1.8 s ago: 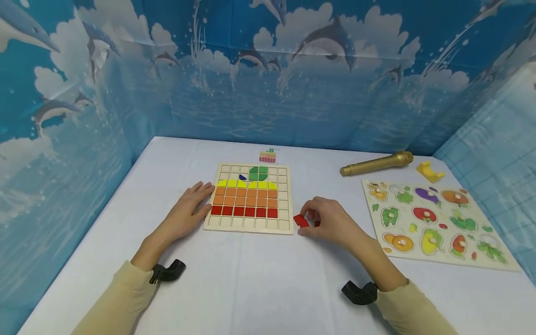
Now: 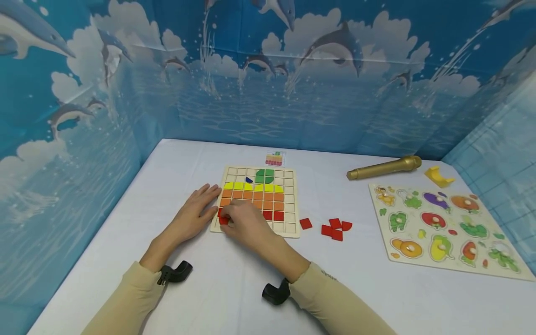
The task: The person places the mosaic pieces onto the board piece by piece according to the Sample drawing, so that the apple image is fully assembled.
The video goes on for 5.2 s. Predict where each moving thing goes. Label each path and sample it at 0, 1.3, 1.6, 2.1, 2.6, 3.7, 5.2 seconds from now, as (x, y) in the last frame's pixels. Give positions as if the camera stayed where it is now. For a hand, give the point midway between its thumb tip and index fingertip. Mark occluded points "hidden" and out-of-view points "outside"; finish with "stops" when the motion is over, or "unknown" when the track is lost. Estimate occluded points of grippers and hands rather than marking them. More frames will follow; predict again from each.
red square mosaic piece: (306, 223) hidden hidden (306, 224) (308, 223) (241, 222) (232, 223)
right hand: (230, 222) (280, 219) (302, 216) (314, 223) (314, 226) (250, 222) (280, 221)

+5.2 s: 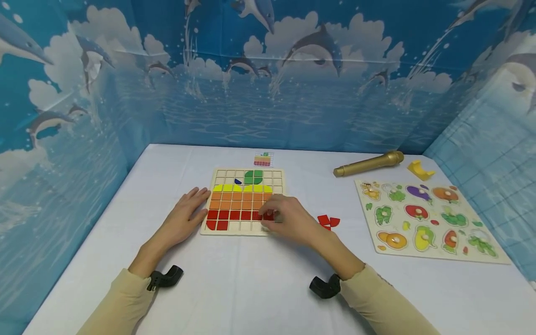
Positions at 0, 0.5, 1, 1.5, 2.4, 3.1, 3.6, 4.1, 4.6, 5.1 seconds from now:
red square mosaic piece: (316, 226) (316, 226) (316, 227) (306, 223) (250, 222) (233, 225) stops
right hand: (269, 220) (310, 223) (324, 228) (314, 225) (258, 224) (240, 227) (248, 228) (279, 224) (318, 218) (334, 221)

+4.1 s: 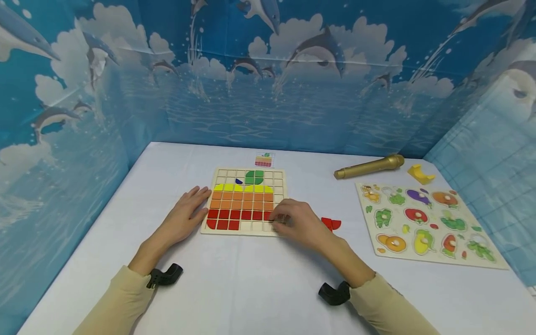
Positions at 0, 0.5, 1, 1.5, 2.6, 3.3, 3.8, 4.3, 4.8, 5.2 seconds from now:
red square mosaic piece: (327, 221) (327, 221) (326, 223) (327, 224) (289, 219) (248, 224) stops
right hand: (280, 224) (319, 219) (335, 222) (332, 226) (294, 220) (255, 225) (253, 229) (277, 226) (318, 227) (330, 233)

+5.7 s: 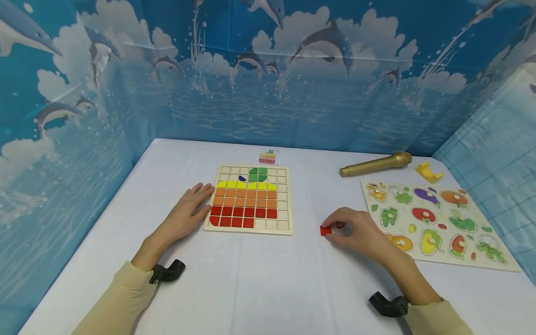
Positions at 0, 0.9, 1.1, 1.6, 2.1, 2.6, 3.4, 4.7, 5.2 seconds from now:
red square mosaic piece: (326, 230) (286, 223) (271, 223) (261, 223) stops
red quarter-circle mosaic piece: (340, 224) (340, 224) (340, 224) (340, 224) (340, 224) (340, 224) (342, 223) (280, 220) (272, 223)
right hand: (334, 232) (292, 225) (278, 223) (267, 225) (266, 226) (295, 220) (345, 225) (283, 223) (274, 227)

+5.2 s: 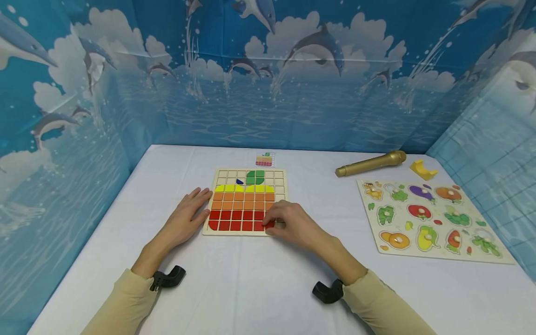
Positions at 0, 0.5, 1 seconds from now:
right hand: (273, 229) (273, 229) (285, 217)

